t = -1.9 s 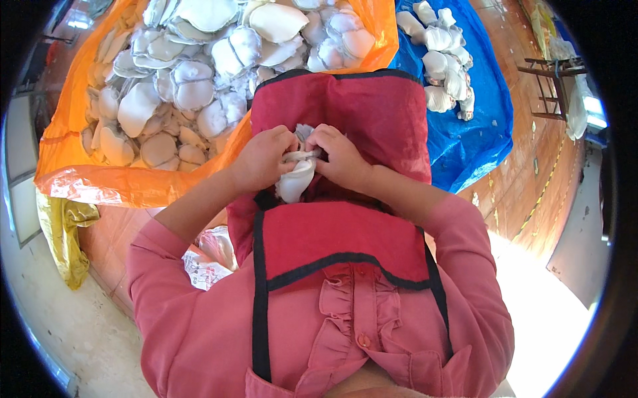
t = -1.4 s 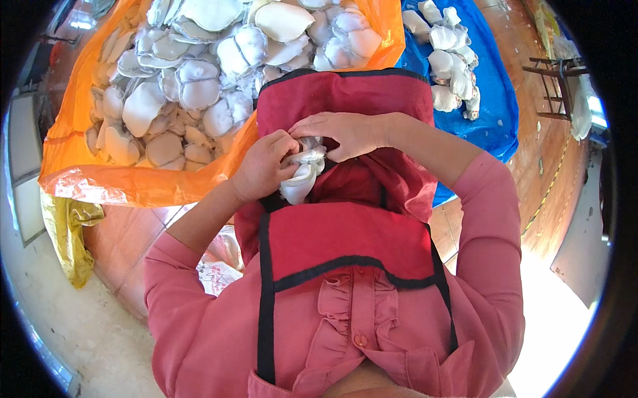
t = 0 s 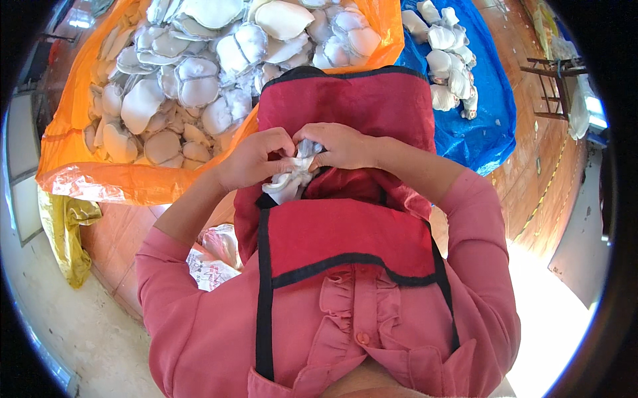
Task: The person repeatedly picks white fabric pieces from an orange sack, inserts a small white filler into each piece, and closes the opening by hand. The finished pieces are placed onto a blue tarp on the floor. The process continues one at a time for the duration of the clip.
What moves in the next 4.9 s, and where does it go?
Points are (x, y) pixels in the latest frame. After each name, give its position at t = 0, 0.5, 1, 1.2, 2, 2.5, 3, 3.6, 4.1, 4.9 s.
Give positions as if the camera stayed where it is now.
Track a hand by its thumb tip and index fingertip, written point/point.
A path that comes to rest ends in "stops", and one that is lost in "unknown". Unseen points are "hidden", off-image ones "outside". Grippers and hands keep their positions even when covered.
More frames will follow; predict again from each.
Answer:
white and grey fabric piece: (295, 172) (294, 171) (297, 175) (296, 175) (305, 148) (307, 148) (309, 156) (311, 146) (300, 147) (292, 148)
left hand: (287, 170)/(289, 157) (287, 168)/(287, 154) (288, 176)/(285, 165) (285, 175)/(285, 164) (291, 139)/(290, 124) (290, 142)/(295, 129) (295, 151)/(299, 144) (323, 127)/(296, 109) (298, 137)/(294, 122) (288, 133)/(279, 122)
right hand: (311, 169)/(296, 145) (304, 164)/(295, 144) (303, 164)/(292, 153) (298, 163)/(292, 152) (291, 115)/(301, 119) (293, 117)/(301, 122) (294, 124)/(299, 131) (300, 98)/(291, 103) (301, 108)/(293, 113) (290, 120)/(286, 116)

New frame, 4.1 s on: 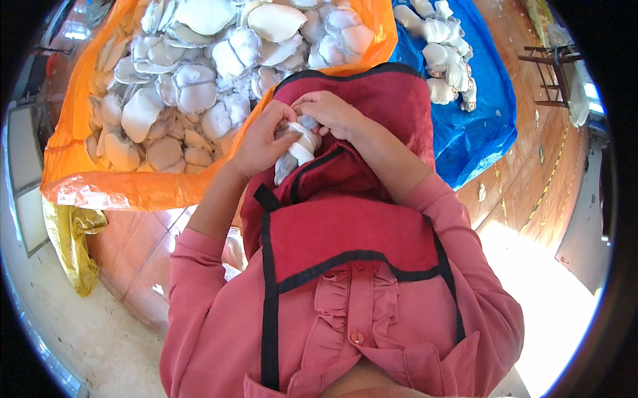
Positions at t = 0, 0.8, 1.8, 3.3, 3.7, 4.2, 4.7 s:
white and grey fabric piece: (298, 147) (290, 148) (299, 159) (293, 145) (284, 147) (285, 140) (302, 142)
left hand: (296, 138)/(291, 123) (285, 134)/(275, 124) (294, 144)/(288, 126) (284, 144)/(280, 129) (276, 141)/(271, 129) (280, 146)/(269, 119) (298, 143)/(277, 103)
right hand: (297, 109)/(290, 114) (286, 121)/(283, 118) (285, 107)/(288, 106) (294, 129)/(281, 113) (299, 147)/(281, 114) (294, 141)/(295, 109) (302, 132)/(305, 113)

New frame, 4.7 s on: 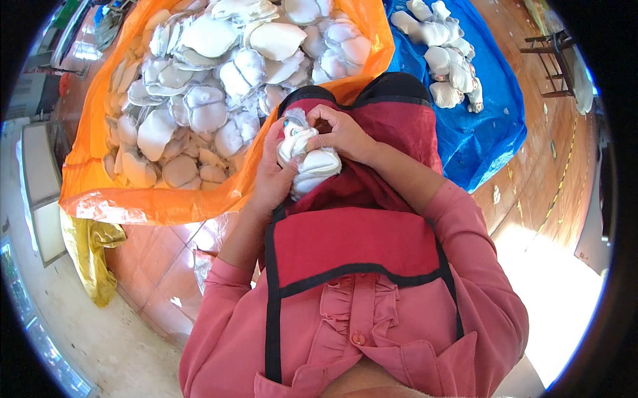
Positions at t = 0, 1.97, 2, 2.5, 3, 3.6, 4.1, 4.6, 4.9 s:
white and grey fabric piece: (307, 156) (304, 159) (305, 159) (306, 162) (304, 171) (303, 168) (308, 176) stops
left hand: (303, 158)/(281, 121) (302, 170)/(295, 164) (302, 170)/(296, 165) (303, 172)/(300, 166) (299, 168)/(292, 164) (295, 170)/(291, 158) (295, 165)/(291, 162) (300, 168)/(295, 159) (300, 171)/(295, 159)
right hand: (306, 147)/(309, 128) (314, 161)/(314, 154) (313, 161)/(314, 154) (311, 168)/(316, 156) (311, 169)/(316, 159) (316, 158)/(306, 150) (307, 155)/(293, 145) (304, 158)/(294, 151) (304, 156)/(296, 150)

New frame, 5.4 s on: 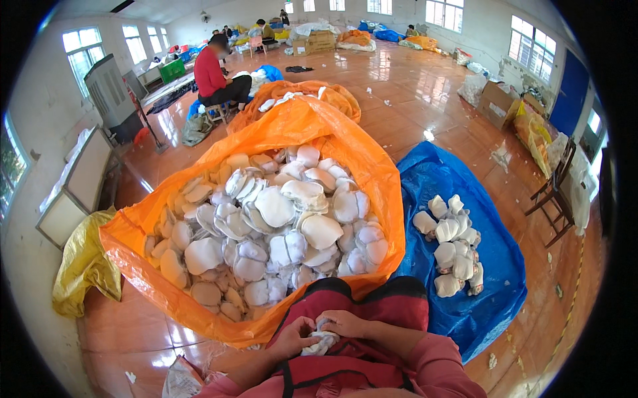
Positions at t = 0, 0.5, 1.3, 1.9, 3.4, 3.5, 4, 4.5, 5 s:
white and grey fabric piece: (320, 341) (320, 341) (322, 341) (320, 334) (328, 314) stops
left hand: (320, 338)/(314, 328) (314, 338)/(306, 334) (310, 344)/(309, 338) (313, 333)/(308, 324) (324, 310)/(316, 302) (326, 308)/(317, 303) stops
right hand: (321, 328)/(316, 323) (314, 329)/(311, 328) (319, 341)/(312, 339) (315, 319)/(311, 318) (326, 296)/(323, 293) (326, 295)/(324, 292) (324, 290)/(320, 290) (325, 290)/(321, 290) (326, 293)/(326, 290)

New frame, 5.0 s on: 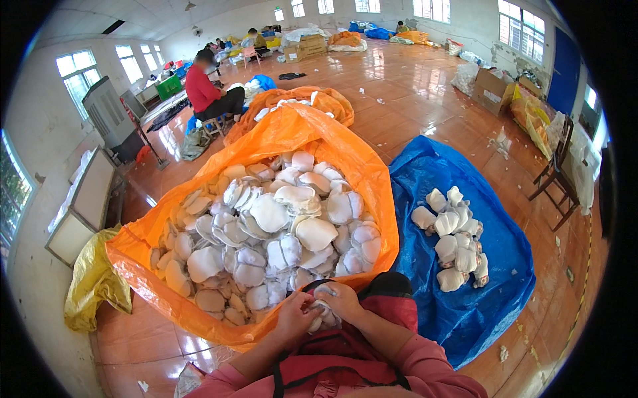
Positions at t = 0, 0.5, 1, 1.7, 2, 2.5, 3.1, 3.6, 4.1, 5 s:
white and grey fabric piece: (324, 314) (325, 313) (325, 312) (326, 313) (325, 311) (326, 308) (324, 317) (327, 318) (303, 323) (301, 322)
left hand: (321, 309)/(313, 301) (321, 306)/(314, 300) (320, 304)/(313, 297) (320, 305)/(313, 299) (322, 305)/(313, 292) (322, 309)/(316, 294) (318, 312)/(314, 299) (317, 310)/(315, 303) (300, 318)/(297, 304) (300, 313)/(298, 302)

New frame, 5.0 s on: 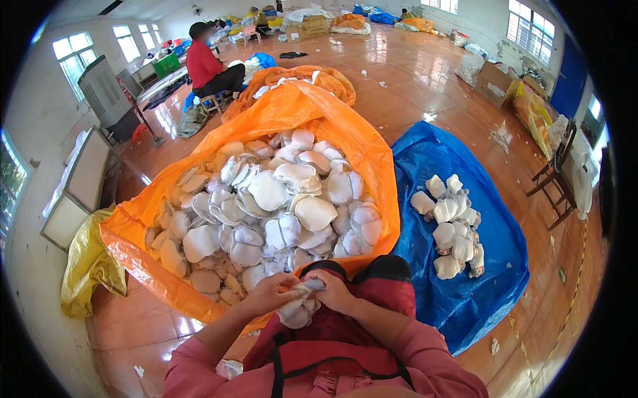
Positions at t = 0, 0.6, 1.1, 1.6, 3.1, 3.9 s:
white and grey fabric piece: (300, 304) (306, 309) (307, 308) (304, 310) (312, 309) (318, 310)
left hand: (300, 296)/(298, 284) (307, 303)/(297, 291) (308, 300)/(301, 286) (300, 300)/(299, 293) (308, 298)/(308, 294) (320, 301)/(313, 293)
right hand: (307, 295)/(305, 279) (303, 298)/(301, 286) (303, 286)/(304, 284) (306, 289)/(304, 285) (309, 281)/(308, 286) (311, 280)/(310, 286)

